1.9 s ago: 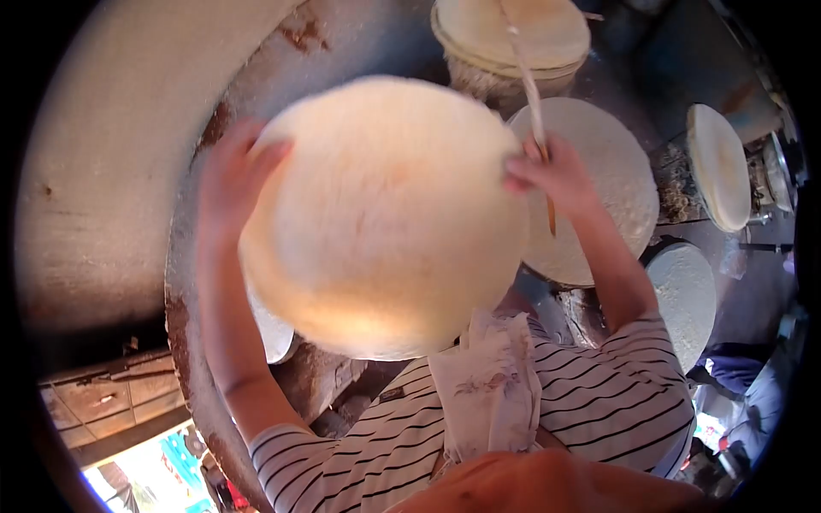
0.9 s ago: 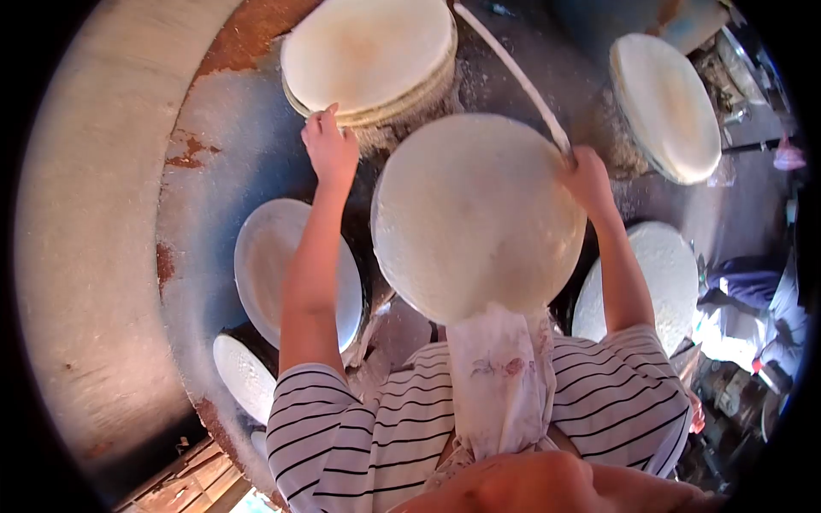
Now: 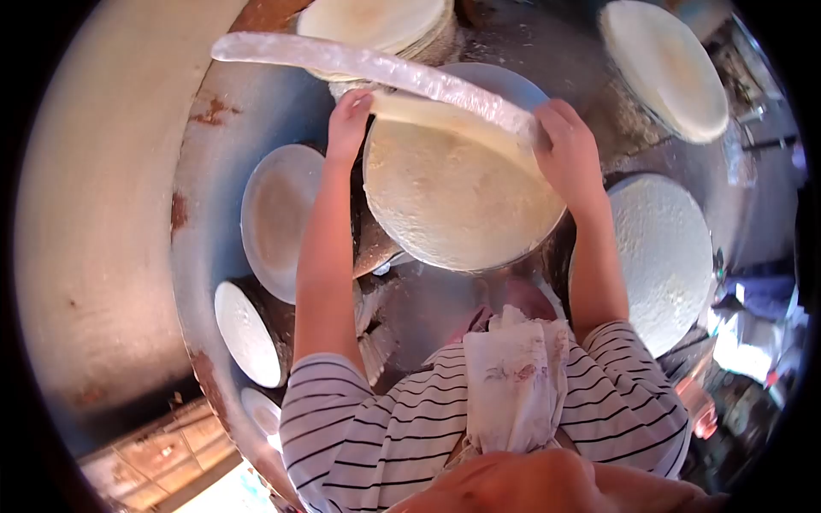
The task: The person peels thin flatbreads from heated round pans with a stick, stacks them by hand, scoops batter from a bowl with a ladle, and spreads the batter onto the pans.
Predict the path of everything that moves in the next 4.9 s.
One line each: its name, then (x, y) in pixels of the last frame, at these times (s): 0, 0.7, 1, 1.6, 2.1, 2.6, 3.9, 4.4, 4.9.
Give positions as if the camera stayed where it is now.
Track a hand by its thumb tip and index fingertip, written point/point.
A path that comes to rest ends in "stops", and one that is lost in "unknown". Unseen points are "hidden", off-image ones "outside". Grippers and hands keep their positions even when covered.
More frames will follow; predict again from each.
long flat spreading stick: (404, 77) (637, 196) (622, 243) (635, 196) (720, 64) (737, 93) (331, 461) (398, 504) (400, 496)
metal ladle: hidden hidden hidden hidden hidden hidden (414, 489) (431, 505) (413, 491)
thin round flatbread: (462, 182) (467, 184) (463, 191) (495, 157) (661, 24) (679, 66) hidden hidden hidden
left hand: (371, 97)/(373, 93) (387, 165)/(367, 145) (404, 258)/(389, 219) (438, 132)/(436, 122) unknown
right hand: (543, 132)/(541, 116) (605, 264)/(607, 268) (581, 302)/(584, 306) (594, 236)/(603, 225) (693, 103)/(694, 111) (717, 118)/(718, 119) (345, 452)/(338, 453) (385, 499)/(388, 496) (394, 493)/(395, 490)

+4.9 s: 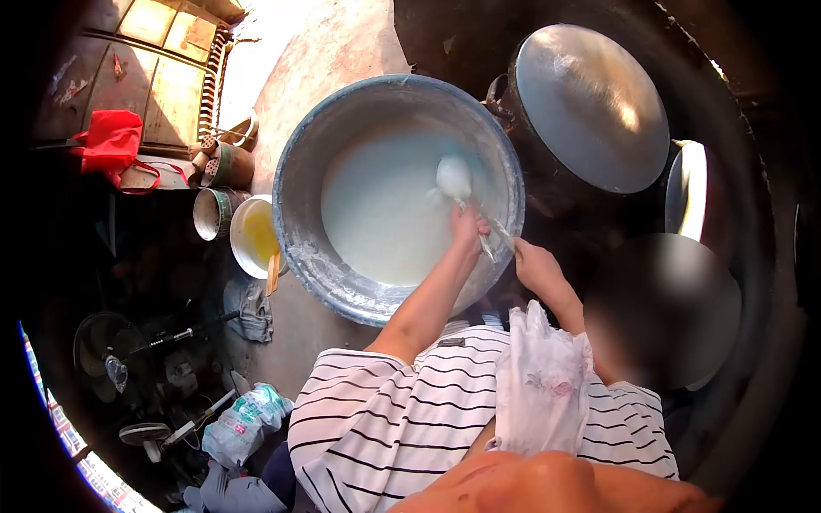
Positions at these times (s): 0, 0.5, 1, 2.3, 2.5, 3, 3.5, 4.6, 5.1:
long flat spreading stick: (495, 226) (579, 260) (552, 285) outside outside outside outside outside outside
metal ladle: (464, 205) (473, 210) (418, 255) outside outside outside outside (601, 508) outside
left hand: (471, 205)/(468, 199) (468, 242)/(461, 304) (395, 273)/(387, 326) outside outside outside outside (595, 501)/(600, 503) outside
right hand: (520, 253)/(517, 245) (605, 319)/(584, 287) (573, 345)/(558, 319) outside (529, 508)/(523, 511) (543, 511)/outside outside outside outside

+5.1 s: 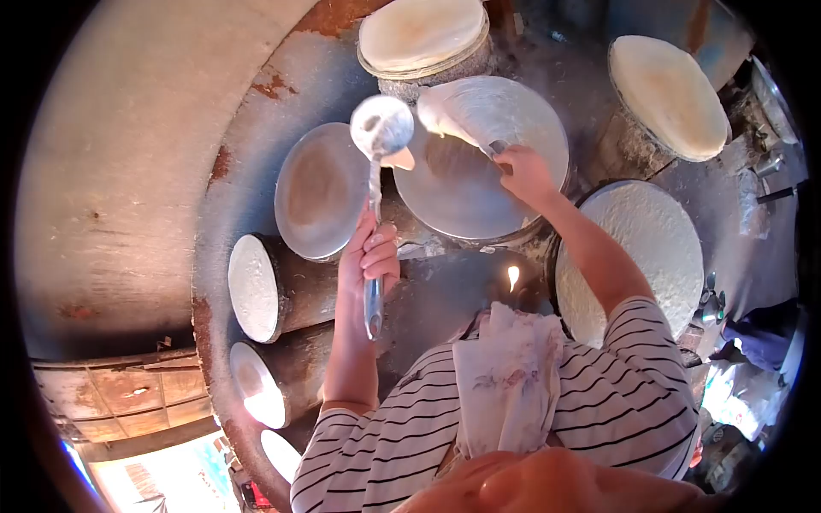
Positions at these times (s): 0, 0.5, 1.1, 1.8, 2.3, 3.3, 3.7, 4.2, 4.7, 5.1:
long flat spreading stick: (472, 139) (472, 149) (486, 113) (505, 137) (508, 216) (443, 251) (454, 264) (533, 226) (511, 174) (529, 182)
metal ladle: (376, 186) (400, 190) (452, 194) (372, 219) (361, 224) (266, 286) (308, 274) (397, 220) (424, 180) (402, 189)
left hand: (364, 213)/(369, 221) (386, 219)/(381, 245) (439, 226)/(451, 210) (369, 229)/(362, 249) (343, 233)/(334, 257) (264, 286)/(257, 299) (301, 270)/(288, 288) (378, 223)/(360, 248) (411, 176)/(397, 194) (401, 182)/(384, 195)
right hand: (511, 176)/(501, 164) (519, 170)/(507, 161) (528, 139)/(517, 129) (552, 163)/(541, 155) (565, 258)/(554, 244) (437, 293)/(446, 280) (482, 304)/(482, 291) (544, 268)/(544, 255) (527, 251)/(535, 229) (530, 247)/(534, 230)

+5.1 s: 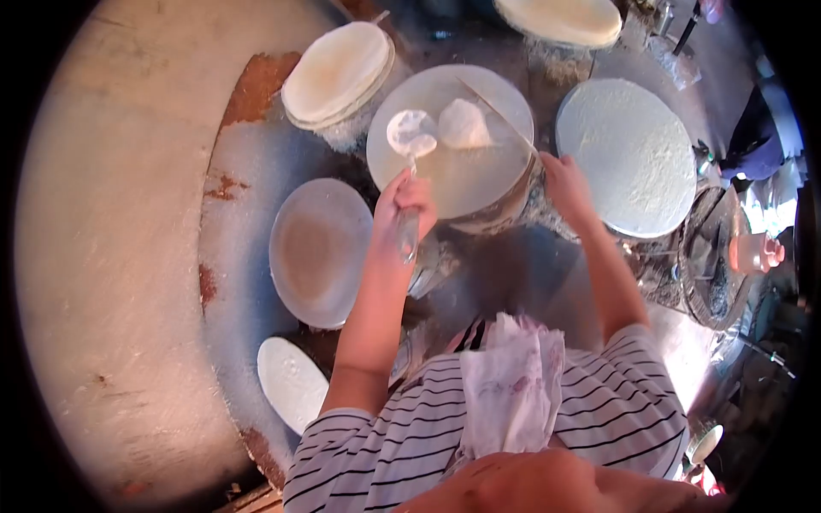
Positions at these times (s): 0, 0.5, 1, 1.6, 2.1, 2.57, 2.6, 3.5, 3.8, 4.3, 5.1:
long flat spreading stick: (507, 122) (477, 179) (439, 168) (352, 214) (324, 228) (325, 211) (331, 215) (307, 217) (292, 253) (310, 244) (303, 270)
metal ladle: (412, 171) (441, 175) (309, 232) (314, 236) (292, 237) (273, 256) (272, 259) (268, 297) (279, 305) (320, 324) (332, 298)
left hand: (407, 166)/(399, 184) (449, 167)/(445, 183) (307, 234)/(308, 252) (319, 243)/(316, 234) (305, 252)/(294, 238) (292, 276)/(276, 262) (292, 278)/(276, 265) (272, 298)/(280, 306) (285, 309)/(298, 316) (286, 316)/(299, 322) (356, 304)/(340, 304)
right hand: (542, 174)/(536, 159) (510, 223)/(505, 212) (496, 210)/(488, 189) (384, 268)/(379, 246) (369, 270)/(356, 254) (366, 253)/(354, 243) (369, 254)/(357, 245) (351, 230)/(340, 228) (334, 247)/(323, 249) (333, 224)/(323, 228) (331, 225)/(323, 233)

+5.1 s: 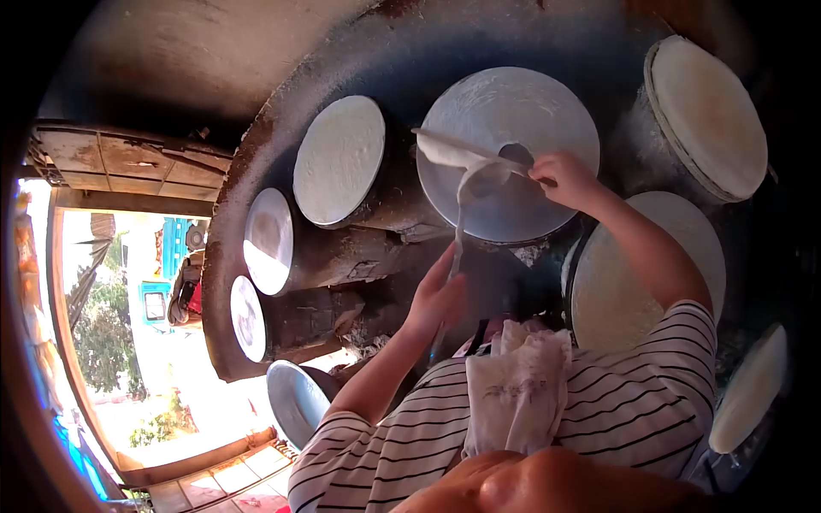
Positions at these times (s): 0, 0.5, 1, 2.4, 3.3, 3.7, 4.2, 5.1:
long flat spreading stick: (481, 154) (512, 143) (523, 193) (463, 264) (560, 213) (571, 228) (515, 218) (490, 250)
metal ladle: (460, 231) (408, 206) (402, 229) (276, 264) (415, 217) (428, 167) (447, 182) (352, 257)
left hand: (463, 273)/(456, 239) (402, 251)/(408, 220) (392, 231)/(393, 237) (282, 283)/(282, 256) (407, 253)/(419, 208) (417, 181)/(432, 162) (442, 175)/(428, 191) (347, 266)/(344, 292)
right hand: (548, 178)/(536, 169) (557, 169)/(543, 158) (599, 220)/(586, 205) (450, 310)/(464, 298) (553, 269)/(563, 252) (543, 287)/(553, 270) (525, 278)/(530, 258) (512, 271)/(515, 254)

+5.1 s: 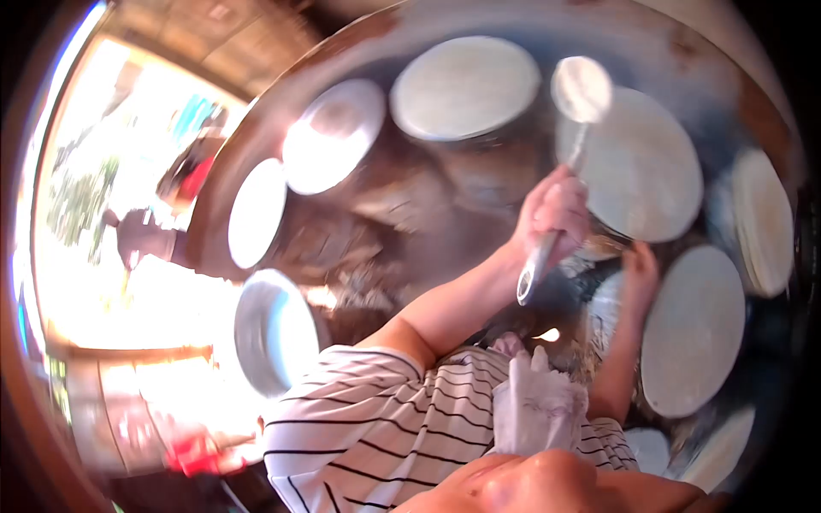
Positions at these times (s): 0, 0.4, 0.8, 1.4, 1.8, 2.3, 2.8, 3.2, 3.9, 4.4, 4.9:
long flat spreading stick: (608, 235) (313, 297) (268, 300) (262, 305) (147, 302) (209, 321) (215, 300) (267, 228) (267, 186) (246, 193) (253, 189)
metal ladle: (572, 160) (222, 320) (267, 327) (246, 311) (135, 347) (193, 358) (187, 333) (197, 225) (239, 196) (232, 211) (217, 243)
left hand: (552, 168)/(534, 195) (229, 328)/(229, 333) (269, 327)/(266, 323) (248, 312)/(249, 321) (127, 345)/(131, 350) (196, 363)/(193, 362) (189, 333)/(187, 342) (199, 228)/(198, 240) (243, 212)/(239, 200) (238, 225)/(232, 215) (219, 247)/(220, 250)
right hand: (622, 261)/(628, 247) (362, 307)/(353, 298) (282, 296)/(283, 293) (270, 306)/(272, 303) (163, 301)/(158, 302) (220, 318)/(220, 316) (230, 307)/(229, 302) (290, 253)/(282, 239) (285, 212)/(279, 201) (267, 209)/(262, 204) (271, 204)/(266, 199)

